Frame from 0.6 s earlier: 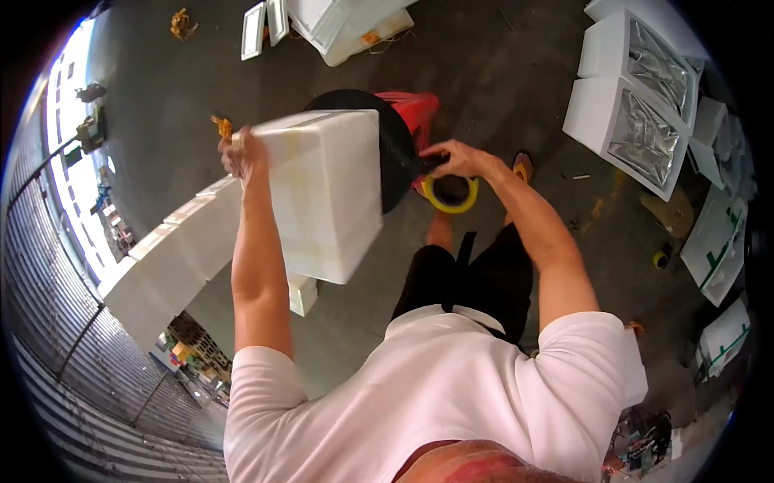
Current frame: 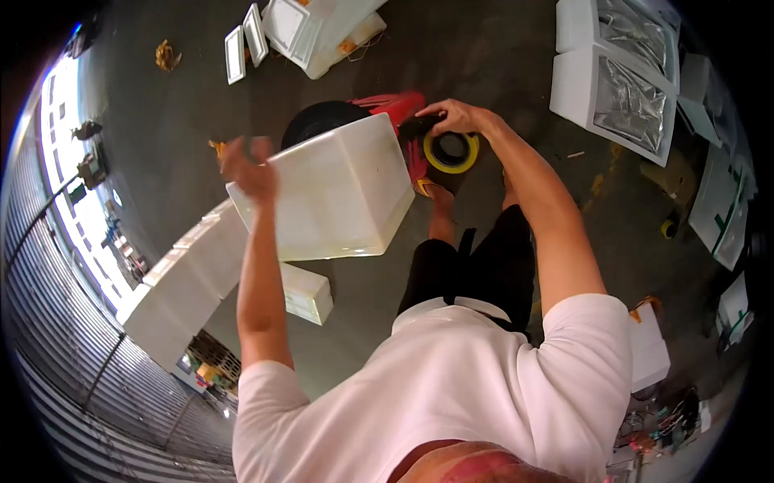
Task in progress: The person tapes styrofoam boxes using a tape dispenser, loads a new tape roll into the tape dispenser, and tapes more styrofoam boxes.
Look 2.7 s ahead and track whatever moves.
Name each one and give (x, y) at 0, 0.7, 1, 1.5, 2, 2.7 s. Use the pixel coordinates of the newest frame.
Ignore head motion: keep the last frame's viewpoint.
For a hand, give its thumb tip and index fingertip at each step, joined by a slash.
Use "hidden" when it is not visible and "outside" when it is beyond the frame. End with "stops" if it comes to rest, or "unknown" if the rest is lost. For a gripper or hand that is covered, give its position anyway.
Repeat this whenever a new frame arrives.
white styrofoam box: (329, 191) (298, 174) (296, 181) (300, 190) (266, 203) (308, 208)
black tape dispenser with yellow tape roll: (446, 145) (395, 137) (432, 199) (381, 128) (376, 139) (371, 162)
left hand: (264, 142)/(241, 138) (279, 116)/(253, 90) (240, 130)/(212, 125) (217, 165)/(201, 177) (333, 201)/(305, 161) (285, 151)/(258, 130)
right hand: (432, 134)/(415, 114) (380, 126)/(369, 109) (419, 190)/(406, 170) (387, 116)/(401, 103) (347, 140)/(336, 132) (358, 154)/(342, 131)

